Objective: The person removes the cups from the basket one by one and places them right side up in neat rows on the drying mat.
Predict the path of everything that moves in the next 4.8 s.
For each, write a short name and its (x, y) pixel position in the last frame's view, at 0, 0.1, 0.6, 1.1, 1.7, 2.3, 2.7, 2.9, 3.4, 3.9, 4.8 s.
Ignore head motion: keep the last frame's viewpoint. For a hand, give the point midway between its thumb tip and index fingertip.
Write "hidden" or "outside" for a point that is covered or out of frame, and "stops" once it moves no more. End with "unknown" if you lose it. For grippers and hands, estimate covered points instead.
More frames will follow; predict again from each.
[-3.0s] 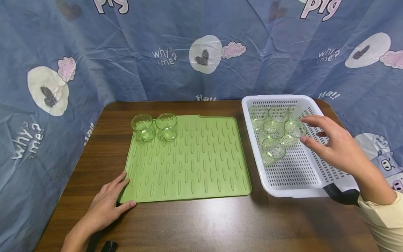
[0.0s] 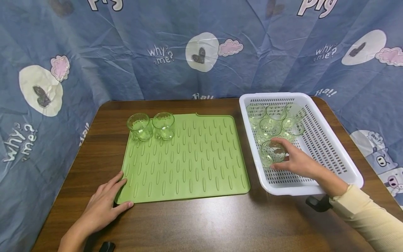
clear green cup: (271, 154) (271, 154) (278, 153) (296, 148) (292, 132) (265, 112) (226, 103) (210, 102) (193, 111) (191, 117) (188, 124)
right hand: (263, 152) (263, 152) (271, 152) (287, 146) (283, 131) (256, 110) (219, 101) (203, 100) (187, 106) (184, 112) (181, 119)

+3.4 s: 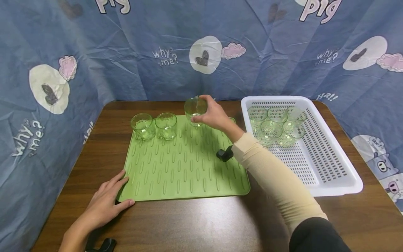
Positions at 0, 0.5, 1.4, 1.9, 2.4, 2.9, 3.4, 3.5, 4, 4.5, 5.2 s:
clear green cup: (196, 112) (193, 118) (190, 125) stops
right hand: (190, 107) (187, 113) (184, 119) (184, 120) (184, 120) (183, 117) (181, 108) (180, 104) (205, 89) (275, 99) (295, 118)

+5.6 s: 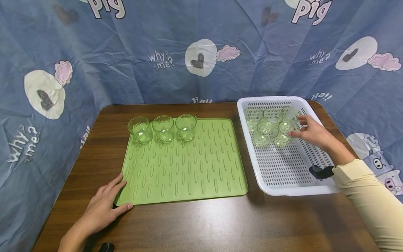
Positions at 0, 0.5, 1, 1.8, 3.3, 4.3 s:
clear green cup: (286, 134) (286, 134) (287, 134) (286, 133) (290, 107) (249, 107)
right hand: (286, 124) (284, 127) (281, 129) (279, 129) (282, 100) (240, 103)

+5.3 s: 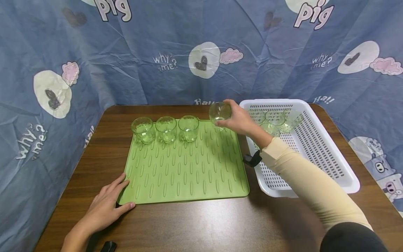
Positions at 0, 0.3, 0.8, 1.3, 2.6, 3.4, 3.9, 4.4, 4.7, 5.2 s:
clear green cup: (220, 116) (216, 118) (214, 123) (213, 126) stops
right hand: (213, 112) (209, 114) (208, 118) (207, 123) (207, 122) (219, 104) (248, 104) (271, 115) (276, 120) (269, 133)

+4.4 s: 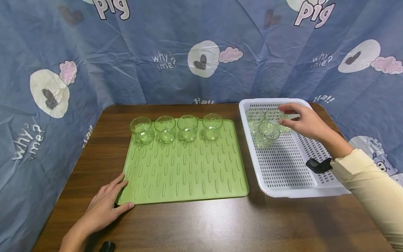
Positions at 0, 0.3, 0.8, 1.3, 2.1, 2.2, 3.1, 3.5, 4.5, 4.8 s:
clear green cup: (267, 135) (267, 135) (267, 135) (265, 135) (264, 135) (264, 135) (262, 135) (267, 130) (257, 114) (230, 119)
right hand: (271, 115) (276, 119) (268, 132) (259, 132) (257, 132) (257, 132) (257, 132) (261, 130) (250, 111) (225, 117)

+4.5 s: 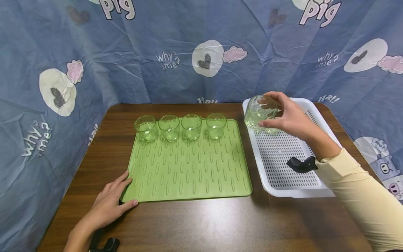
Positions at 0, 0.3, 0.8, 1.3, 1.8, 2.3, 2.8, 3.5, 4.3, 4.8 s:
clear green cup: (262, 113) (236, 117) (200, 130) (167, 143) (151, 152) (139, 167) (138, 170) stops
right hand: (254, 110) (229, 116) (194, 130) (162, 144) (146, 152) (133, 164) (131, 165) (131, 165) (173, 150) (262, 101)

